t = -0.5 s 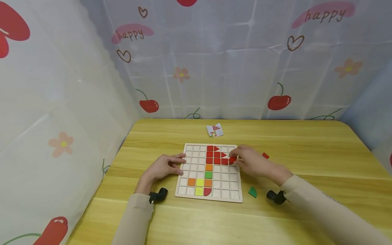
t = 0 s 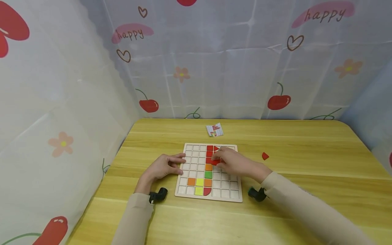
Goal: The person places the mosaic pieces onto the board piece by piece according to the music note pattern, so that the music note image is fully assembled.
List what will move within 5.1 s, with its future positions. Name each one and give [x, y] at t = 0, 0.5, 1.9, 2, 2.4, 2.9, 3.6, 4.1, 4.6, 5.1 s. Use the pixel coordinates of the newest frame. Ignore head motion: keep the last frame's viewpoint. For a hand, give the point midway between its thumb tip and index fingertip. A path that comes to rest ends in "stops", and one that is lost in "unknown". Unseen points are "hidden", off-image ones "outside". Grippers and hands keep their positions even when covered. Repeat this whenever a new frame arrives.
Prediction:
red quarter-circle piece: [216, 163] [200, 169] [192, 175] stops
right hand: [216, 164] [201, 171] [194, 175] [194, 174] [196, 173] [219, 172] [256, 158] [266, 157] [264, 159] [263, 162]

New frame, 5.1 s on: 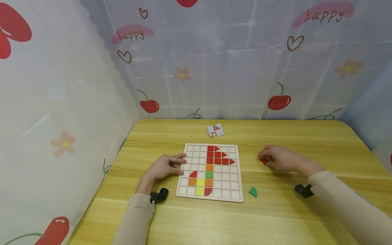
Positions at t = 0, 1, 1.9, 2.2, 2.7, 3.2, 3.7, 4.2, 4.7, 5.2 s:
red quarter-circle piece: [264, 161] [252, 160] [233, 162] [225, 163] [212, 168] [204, 171] [201, 173] stops
right hand: [264, 162] [252, 161] [233, 164] [225, 165] [213, 171] [204, 175] [200, 175] [201, 175] [201, 173] [217, 179]

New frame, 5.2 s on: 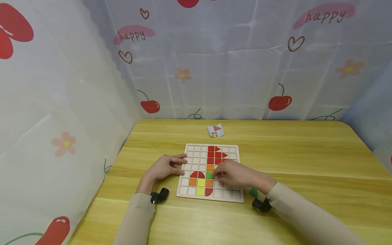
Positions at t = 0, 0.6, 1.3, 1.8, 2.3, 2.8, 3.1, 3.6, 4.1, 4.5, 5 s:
green quarter-circle piece: [254, 193] [254, 193] [253, 193] [250, 189] [250, 191] [249, 190] [245, 186] [226, 182] [205, 185] [195, 188] [192, 189]
right hand: [217, 180] [237, 185] [254, 193] [253, 190] [252, 192] [252, 190] [249, 188] [230, 184] [209, 187] [199, 189] [197, 190]

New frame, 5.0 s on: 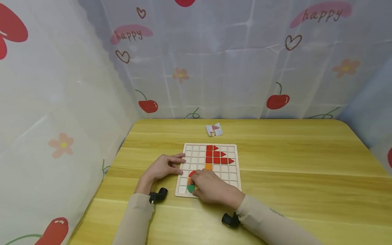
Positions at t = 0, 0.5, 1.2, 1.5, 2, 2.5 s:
right hand: [196, 190] [195, 191] [196, 191] [204, 192] [224, 191] [246, 179]

